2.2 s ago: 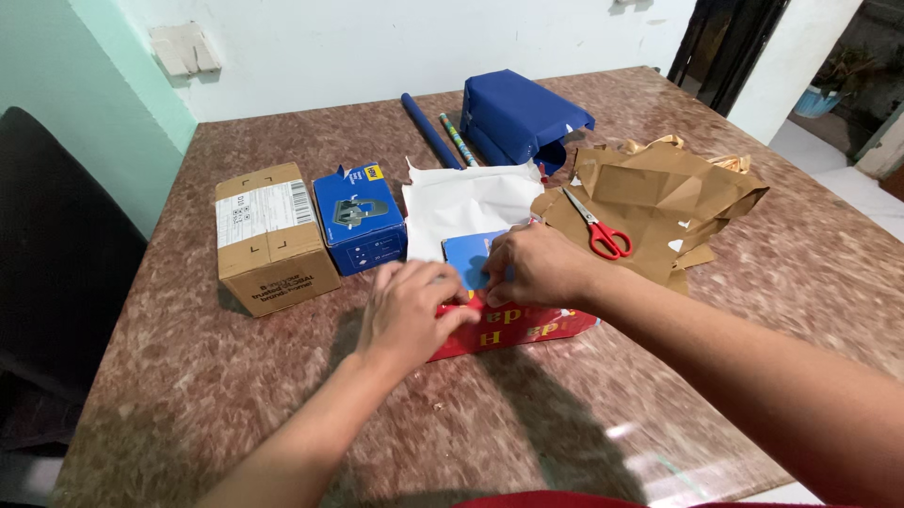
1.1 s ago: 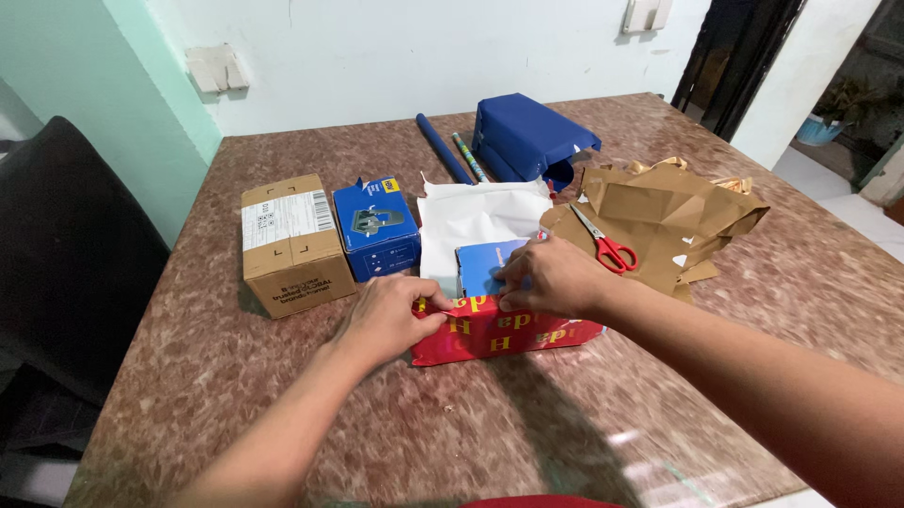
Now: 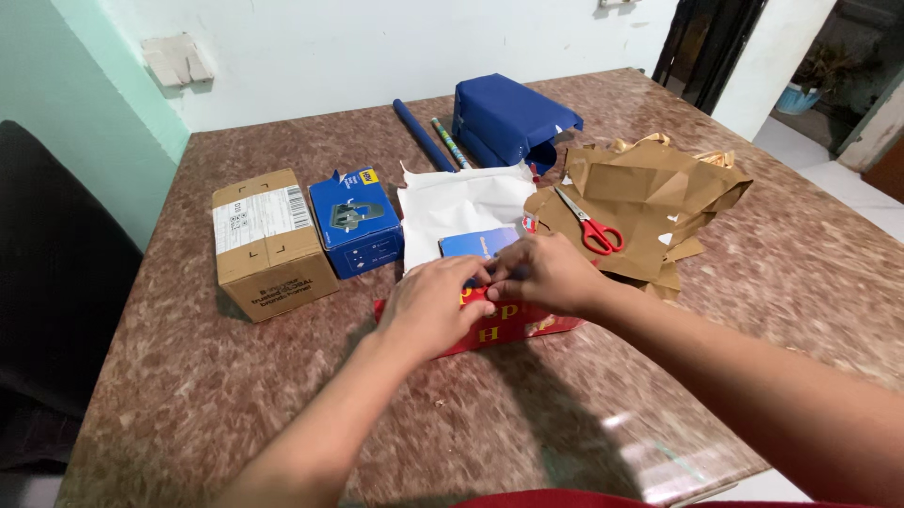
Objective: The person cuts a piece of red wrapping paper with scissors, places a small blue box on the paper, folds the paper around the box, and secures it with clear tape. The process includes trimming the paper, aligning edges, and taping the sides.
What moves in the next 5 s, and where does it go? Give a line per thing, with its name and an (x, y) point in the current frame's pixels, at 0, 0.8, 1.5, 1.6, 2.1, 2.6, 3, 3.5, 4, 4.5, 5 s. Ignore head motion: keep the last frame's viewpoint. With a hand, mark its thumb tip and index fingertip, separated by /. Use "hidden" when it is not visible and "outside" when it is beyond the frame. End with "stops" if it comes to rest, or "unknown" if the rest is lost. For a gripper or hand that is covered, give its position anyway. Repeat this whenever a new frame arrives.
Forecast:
roll of clear tape: hidden hidden (655, 325) (655, 325) (641, 318) (533, 196) (494, 255) (501, 233) (493, 241) (505, 238) (487, 252)
left hand: (488, 309)/(479, 283) (480, 305)/(470, 292) (474, 307)/(466, 297) (473, 307)/(465, 297) (482, 301)/(464, 295) (488, 300)/(475, 294) (488, 295)/(463, 254) (486, 287)/(474, 263) (473, 248)/(465, 255) (476, 252)/(471, 262) (471, 258)/(463, 261)
right hand: (494, 298)/(496, 282) (541, 302)/(535, 286) (576, 290)/(581, 284) (595, 289)/(599, 283) (647, 315)/(623, 290) (529, 214)/(527, 185) (502, 250)/(495, 236) (522, 240)/(516, 208) (509, 248)/(502, 222) (491, 243)/(511, 253) (530, 206)/(531, 218)

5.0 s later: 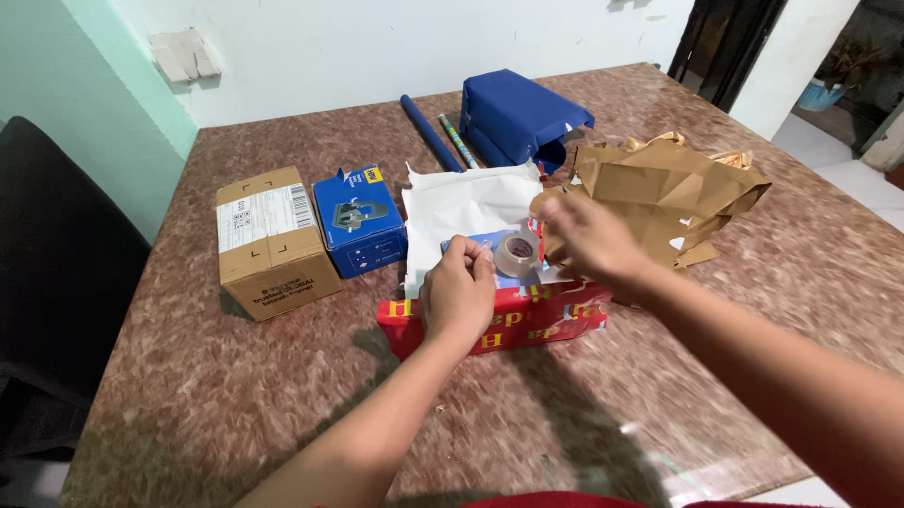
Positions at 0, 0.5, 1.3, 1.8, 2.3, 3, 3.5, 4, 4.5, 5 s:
roll of clear tape: (516, 254) (516, 254) (516, 254) (516, 254) (516, 254) (516, 254) (516, 254) (516, 254) (491, 242) hidden
red-handled scissors: (595, 231) (592, 231) (592, 248) (577, 162) (555, 190) (537, 195) (553, 179) (591, 240) (593, 252) (595, 269)
left hand: (486, 257)/(478, 260) (472, 261)/(469, 265) (476, 261)/(470, 274) (481, 262)/(475, 268) (475, 255)/(473, 257) (471, 249)/(468, 247) (485, 263)/(448, 225) (493, 277)/(447, 228) (515, 277)/(447, 226) (514, 299)/(450, 224)
right hand: (548, 206)/(549, 218) (615, 245)/(626, 239) (620, 267)/(626, 261) (612, 180)/(621, 178) (593, 202)/(585, 167) (575, 198)/(579, 176) (581, 200)/(599, 180) (601, 252)/(617, 243) (505, 257)/(496, 235) (581, 222)/(600, 196)

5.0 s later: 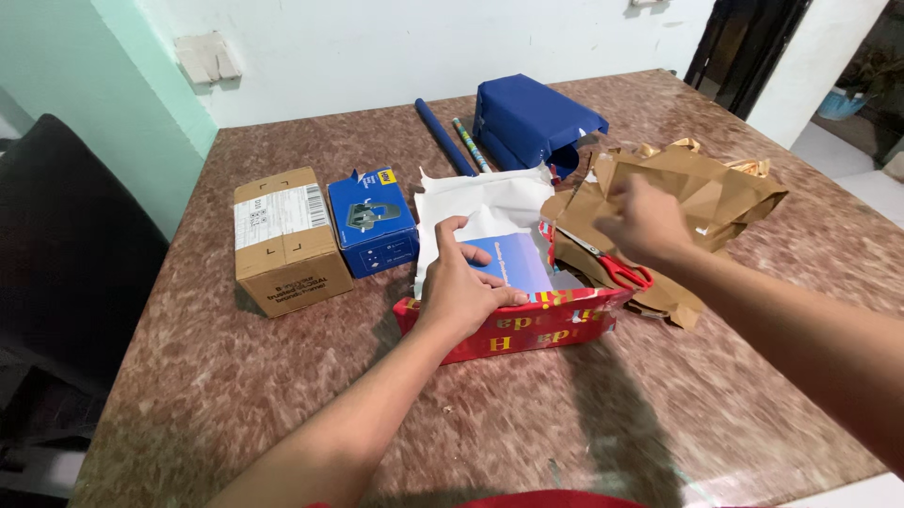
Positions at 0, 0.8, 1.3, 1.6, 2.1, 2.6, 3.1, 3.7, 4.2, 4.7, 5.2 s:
red wrapping paper with white underside: (506, 312) (511, 313) (505, 315) (504, 314) (509, 318) (490, 299) (498, 301) (496, 300) (488, 301) stops
cut strip of clear tape: (476, 243) (481, 215) (495, 196) (549, 164) (529, 256) (526, 264) (528, 270) (510, 284) hidden hidden hidden
left hand: (527, 298)/(464, 222) (526, 298)/(476, 226) (525, 305)/(480, 207) (523, 298)/(507, 256) (526, 298)/(515, 288) (529, 347)/(533, 315) (533, 363)/(530, 304) (530, 369)/(529, 306) (529, 366)/(527, 307) (531, 371)/(524, 313) (533, 373)/(527, 305)
right hand: (595, 223)/(614, 198) (493, 213)/(489, 183) (506, 197)/(503, 160) (557, 174)/(548, 153) (537, 287)/(528, 212) (532, 302)/(520, 226) (528, 249)/(523, 216) (508, 281)/(504, 255) (487, 286)/(487, 260) (483, 301)/(489, 264) (486, 299)/(489, 235)

